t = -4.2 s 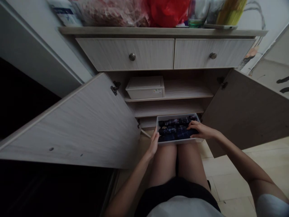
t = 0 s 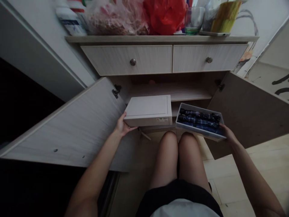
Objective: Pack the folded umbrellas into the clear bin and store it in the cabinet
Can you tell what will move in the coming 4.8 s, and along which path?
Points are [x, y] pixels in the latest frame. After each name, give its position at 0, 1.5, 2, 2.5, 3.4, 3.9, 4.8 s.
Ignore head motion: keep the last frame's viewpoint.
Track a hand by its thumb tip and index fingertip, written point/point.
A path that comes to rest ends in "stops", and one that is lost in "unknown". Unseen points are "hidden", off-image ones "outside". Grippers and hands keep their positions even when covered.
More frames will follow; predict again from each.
clear plastic bin: hidden [196, 125] [175, 129] [175, 124] hidden hidden hidden
white box-shaped bin cover: [149, 110] [172, 124] [172, 121] [173, 116] [171, 96] [170, 93] [169, 88]
left hand: [127, 113]/[131, 113] [149, 129]/[152, 128] [149, 128]/[153, 127] unknown

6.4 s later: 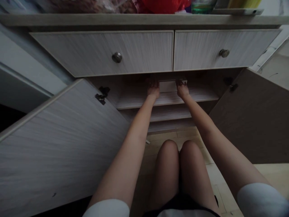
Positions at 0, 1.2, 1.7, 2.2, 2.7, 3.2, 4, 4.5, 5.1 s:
left-hinged wooden cabinet door: [65, 154] [65, 154] [65, 154] [64, 154] [110, 137] [133, 118] [137, 108] [136, 105] [137, 105]
right-hinged wooden cabinet door: [254, 119] [254, 119] [254, 119] [254, 120] [236, 118] [213, 108] [203, 101] stops
left hand: [156, 89]/[158, 81] [122, 134]/[118, 127] unknown
right hand: [180, 89]/[176, 81] [226, 114]/[226, 106] unknown

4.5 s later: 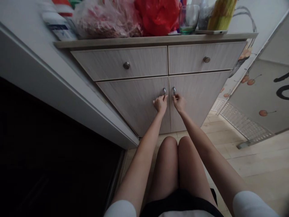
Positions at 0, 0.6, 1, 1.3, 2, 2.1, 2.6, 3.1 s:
left hand: [167, 96]/[166, 99] [166, 95]/[164, 95] [155, 98]/[155, 89] [157, 105]/[157, 96] [160, 110]/[159, 101] [161, 111]/[159, 101] [166, 96]/[165, 94] [166, 94]/[165, 95]
right hand: [173, 95]/[173, 96] [172, 96]/[175, 93] [181, 102]/[180, 87] [178, 107]/[179, 94] [178, 110]/[178, 99] [178, 110]/[178, 98] [172, 93]/[173, 91] [172, 91]/[170, 92]

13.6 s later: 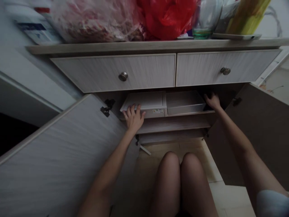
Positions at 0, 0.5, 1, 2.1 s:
left-hinged wooden cabinet door: [71, 164] [71, 164] [99, 154] [142, 117]
right-hinged wooden cabinet door: [250, 133] [250, 133] [243, 131] [202, 111]

